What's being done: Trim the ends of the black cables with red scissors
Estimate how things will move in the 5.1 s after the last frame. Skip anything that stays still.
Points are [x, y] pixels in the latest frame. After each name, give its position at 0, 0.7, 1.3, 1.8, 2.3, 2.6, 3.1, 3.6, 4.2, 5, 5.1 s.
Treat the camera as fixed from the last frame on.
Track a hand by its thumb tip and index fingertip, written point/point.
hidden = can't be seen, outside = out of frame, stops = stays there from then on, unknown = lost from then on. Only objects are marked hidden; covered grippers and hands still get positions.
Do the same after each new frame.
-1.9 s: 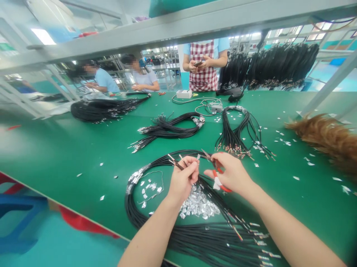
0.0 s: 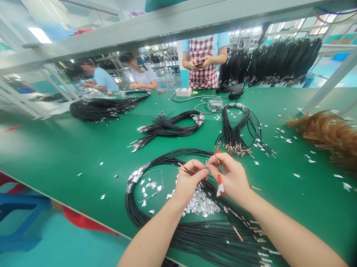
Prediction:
red-handled scissors: [219, 174] [215, 180] [218, 177] [217, 181] [219, 180] [222, 176] [224, 178] [228, 169] [216, 173] stops
large looped bundle of black cables: [205, 184] [201, 181] [200, 180] [200, 181] [200, 182] [200, 182] [211, 189] [209, 187] [202, 183] stops
left hand: [209, 171]/[205, 171] [199, 162]/[196, 157] [198, 160]/[198, 164] [194, 158]/[195, 162] [195, 159]/[196, 162] [197, 161]/[197, 164] [225, 176]/[220, 171] [210, 165]/[210, 171] [197, 159]/[197, 165] [200, 162]/[200, 164] [200, 162]/[200, 165]
right hand: [209, 165]/[211, 164] [202, 172]/[206, 170] [203, 169]/[207, 168] [203, 176]/[216, 189] [205, 175]/[215, 187] [208, 167]/[212, 175] [214, 166]/[215, 167] [212, 162]/[217, 159] [204, 171]/[211, 167] [203, 173]/[210, 170] [204, 174]/[210, 171]

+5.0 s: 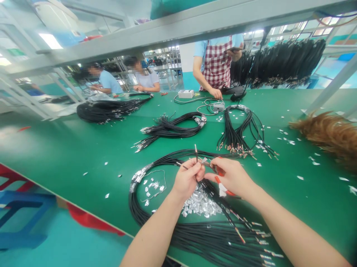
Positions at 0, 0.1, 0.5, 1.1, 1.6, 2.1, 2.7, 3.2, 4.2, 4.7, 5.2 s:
red-handled scissors: [218, 174] [218, 174] [219, 174] [227, 171] [221, 175] [226, 169] [218, 178] [221, 176] [221, 184] [243, 167] [234, 177]
large looped bundle of black cables: [205, 185] [205, 185] [205, 184] [211, 188] [209, 187] [210, 188] [205, 181] [204, 182] [202, 180] [207, 184] [216, 194]
left hand: [201, 162]/[202, 165] [201, 163]/[202, 165] [198, 162]/[199, 166] [209, 171]/[209, 175] [213, 170]/[205, 173] [212, 174]/[212, 176] [203, 163]/[202, 163] [201, 161]/[201, 163] [197, 159]/[199, 161] [211, 167]/[213, 170] [227, 177]/[219, 183]
right hand: [205, 174]/[212, 171] [206, 174]/[212, 171] [207, 174]/[214, 171] [211, 167]/[217, 163] [211, 169]/[214, 166] [215, 160]/[219, 160] [206, 169]/[211, 169] [203, 172]/[212, 170] [203, 178]/[215, 187] [219, 165]/[224, 158] [219, 167]/[220, 164]

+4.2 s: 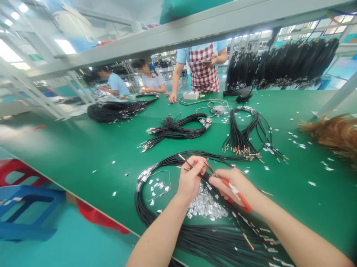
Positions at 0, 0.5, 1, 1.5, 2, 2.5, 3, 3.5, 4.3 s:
red-handled scissors: [228, 187] [251, 171] [242, 180] [240, 172] [235, 176] [235, 177] [232, 174] [222, 180] [233, 175]
large looped bundle of black cables: [209, 182] [213, 186] [223, 197] [222, 196] [219, 193] [219, 193] [218, 190] [212, 186] [218, 189]
left hand: [203, 161]/[205, 163] [217, 169]/[219, 172] [233, 180]/[226, 185] [225, 177]/[224, 182] [221, 173]/[218, 176] [219, 172]/[218, 178] [218, 170]/[216, 171] [209, 165]/[209, 169] [216, 171]/[215, 173]
right hand: [209, 180]/[222, 190] [226, 168]/[231, 160] [226, 169]/[227, 167] [222, 169]/[227, 166] [220, 166]/[224, 164] [220, 167]/[225, 166] [219, 164]/[224, 163] [214, 175]/[219, 173] [218, 167]/[221, 165]

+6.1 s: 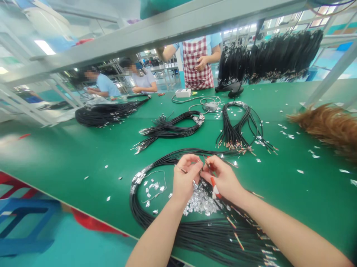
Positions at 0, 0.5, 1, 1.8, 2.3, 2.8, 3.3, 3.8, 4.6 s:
red-handled scissors: [213, 182] [214, 178] [222, 174] [220, 180] [223, 175] [232, 165] [222, 171] [224, 170] [219, 172]
large looped bundle of black cables: [205, 184] [206, 183] [203, 180] [203, 183] [214, 191] [217, 191] [213, 187] [213, 186] [207, 181]
left hand: [202, 162]/[199, 159] [204, 164]/[204, 167] [195, 159]/[194, 164] [196, 168]/[192, 170] [226, 173]/[223, 173] [219, 168]/[220, 172] [216, 166]/[213, 169] [214, 164]/[213, 166] [204, 159]/[203, 162]
right hand: [202, 173]/[206, 169] [206, 169]/[208, 167] [206, 175]/[211, 179] [209, 174]/[212, 184] [215, 167]/[216, 159] [217, 162]/[222, 156] [213, 161]/[216, 156] [216, 160]/[217, 156] [210, 168]/[212, 162]

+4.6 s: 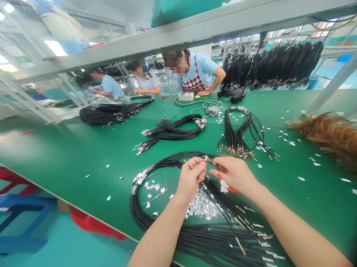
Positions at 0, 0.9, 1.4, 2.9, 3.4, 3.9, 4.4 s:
red-handled scissors: [220, 176] [229, 174] [228, 175] [220, 178] [254, 172] [226, 183] [238, 168]
left hand: [206, 162]/[205, 165] [215, 169]/[214, 171] [217, 172]/[214, 172] [206, 163]/[207, 165] [199, 159]/[198, 164] [201, 164]/[198, 168] [205, 167]/[201, 171]
right hand: [211, 171]/[213, 166] [216, 165]/[219, 164] [216, 165]/[219, 161] [209, 169]/[214, 167] [229, 169]/[229, 169] [212, 179]/[221, 189] [220, 165]/[223, 166]

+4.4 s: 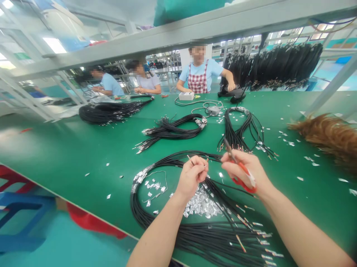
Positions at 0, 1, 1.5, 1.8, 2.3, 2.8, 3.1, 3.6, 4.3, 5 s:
red-handled scissors: [239, 168] [241, 172] [241, 171] [235, 173] [239, 173] [232, 177] [227, 181] [233, 179] [238, 174] [233, 178]
large looped bundle of black cables: [209, 185] [222, 194] [220, 195] [218, 193] [219, 195] [213, 187] [213, 188] [213, 187] [220, 194] [218, 193]
left hand: [206, 166]/[202, 170] [227, 171]/[225, 174] [224, 173]/[220, 175] [223, 174]/[216, 175] [224, 175]/[222, 178] [216, 169]/[212, 171] [215, 169]/[209, 171] [214, 168]/[208, 171] [223, 176]/[221, 177] [221, 174]/[215, 176]
right hand: [221, 164]/[224, 165] [228, 165]/[232, 161] [225, 167]/[229, 160] [221, 167]/[224, 162] [225, 166]/[231, 164] [220, 170]/[225, 168] [217, 178]/[223, 175] [221, 174]/[226, 172] [223, 167]/[228, 165] [221, 168]/[224, 167]

